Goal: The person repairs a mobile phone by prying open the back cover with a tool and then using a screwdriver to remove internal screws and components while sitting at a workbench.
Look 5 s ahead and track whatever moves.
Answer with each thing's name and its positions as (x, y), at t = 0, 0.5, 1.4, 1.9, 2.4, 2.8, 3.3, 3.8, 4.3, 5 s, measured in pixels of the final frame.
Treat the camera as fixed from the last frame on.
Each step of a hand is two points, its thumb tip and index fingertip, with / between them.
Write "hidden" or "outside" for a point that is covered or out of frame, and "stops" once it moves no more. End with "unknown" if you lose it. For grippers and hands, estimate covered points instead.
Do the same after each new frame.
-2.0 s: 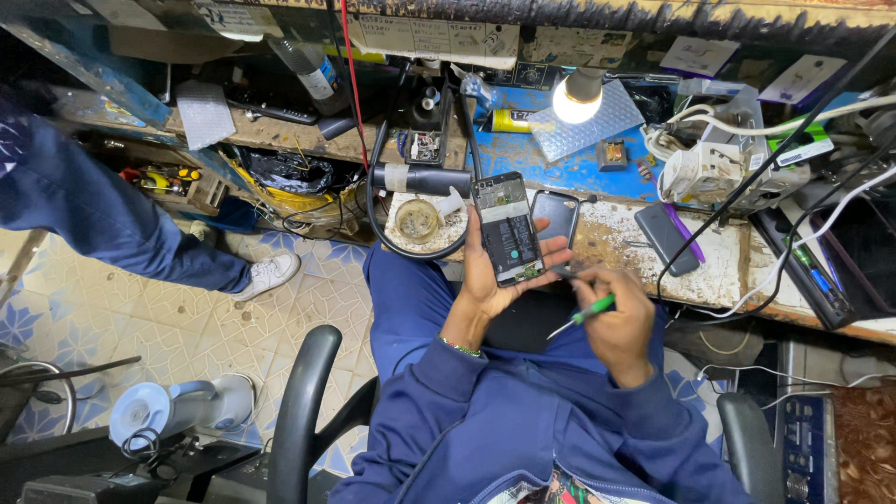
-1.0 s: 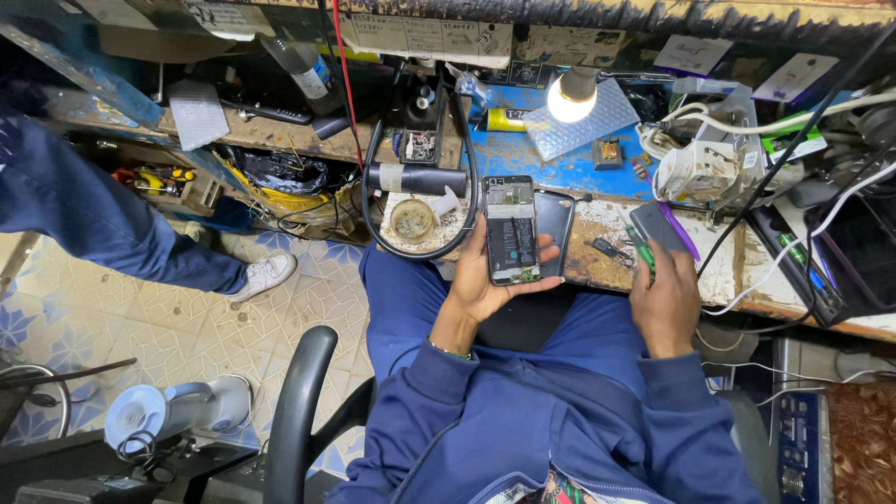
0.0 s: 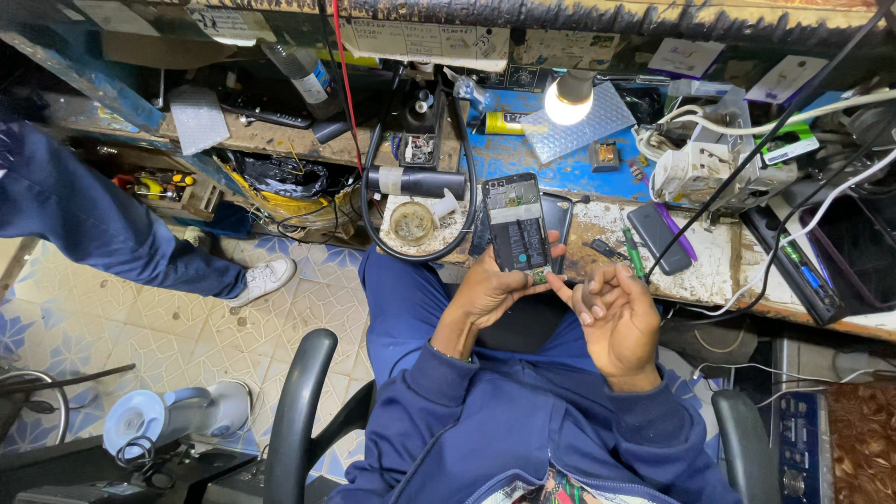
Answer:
left hand: (538, 283)/(543, 234) (539, 284)/(543, 235) (533, 274)/(541, 243) (531, 277)/(541, 243) (531, 254)/(547, 250) (539, 249)/(539, 254) (538, 246)/(532, 248) (532, 264)/(545, 241) (531, 263)/(543, 241) (540, 279)/(552, 244)
right hand: (626, 266)/(595, 291) (630, 267)/(597, 292) (555, 280)/(552, 265) (554, 276)/(556, 266) (535, 292)/(534, 282) (539, 290)/(534, 278) (539, 289)/(537, 277) (543, 290)/(552, 278) (546, 291)/(553, 279) (551, 290)/(556, 278)

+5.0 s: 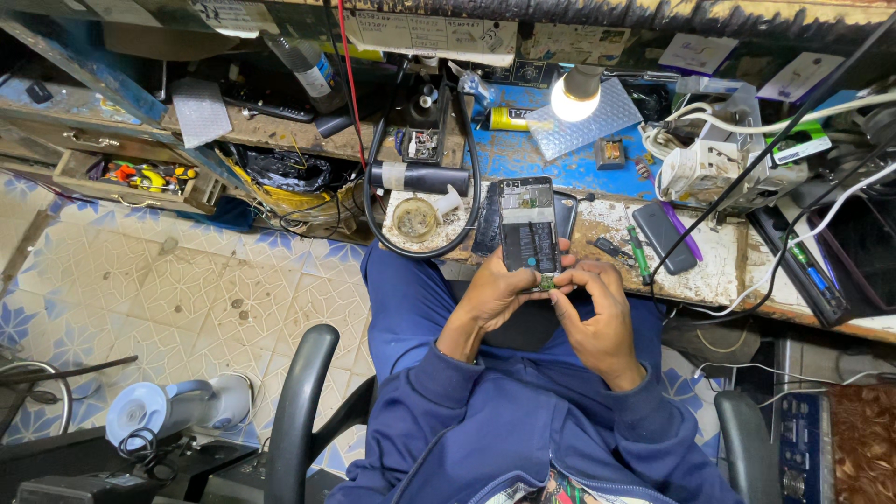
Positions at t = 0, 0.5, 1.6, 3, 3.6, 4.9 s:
opened smartphone with exposed battery: (529, 232) (528, 235) (535, 238) (538, 239) (518, 233) (511, 232)
green-handled screwdriver: (638, 252) (638, 252) (638, 252) (638, 252) (640, 243) (564, 310)
left hand: (543, 279)/(556, 244) (542, 274)/(558, 242) (542, 281)/(554, 245) (543, 280)/(551, 248) (516, 241)/(544, 244) (481, 222)/(531, 234)
right hand: (554, 290)/(559, 278) (555, 290)/(560, 279) (561, 283)/(562, 277) (553, 283)/(565, 276) (639, 253)/(649, 236) (574, 320)/(574, 311)

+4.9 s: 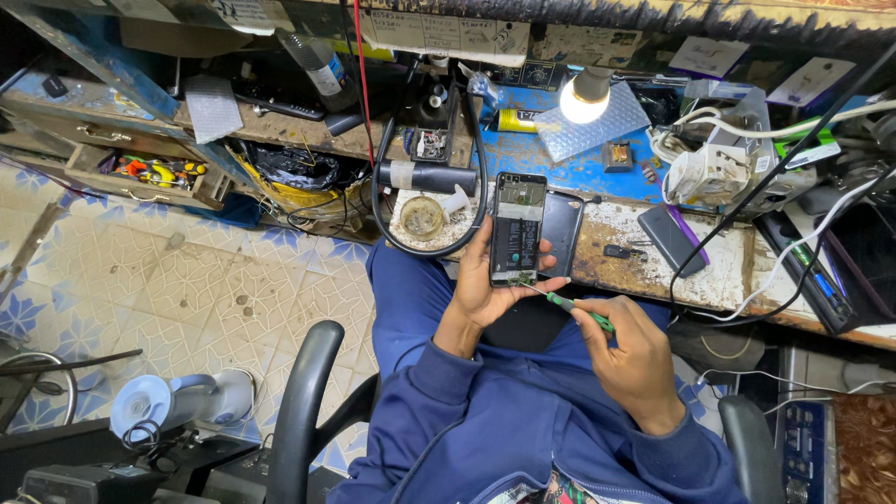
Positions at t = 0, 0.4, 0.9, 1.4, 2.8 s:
green-handled screwdriver: (570, 305) (571, 305) (561, 303) (560, 289) (597, 256)
right hand: (579, 317)/(579, 308) (580, 315)/(580, 308) (560, 305)/(572, 305) (577, 294)/(577, 278) (606, 256)/(608, 250)

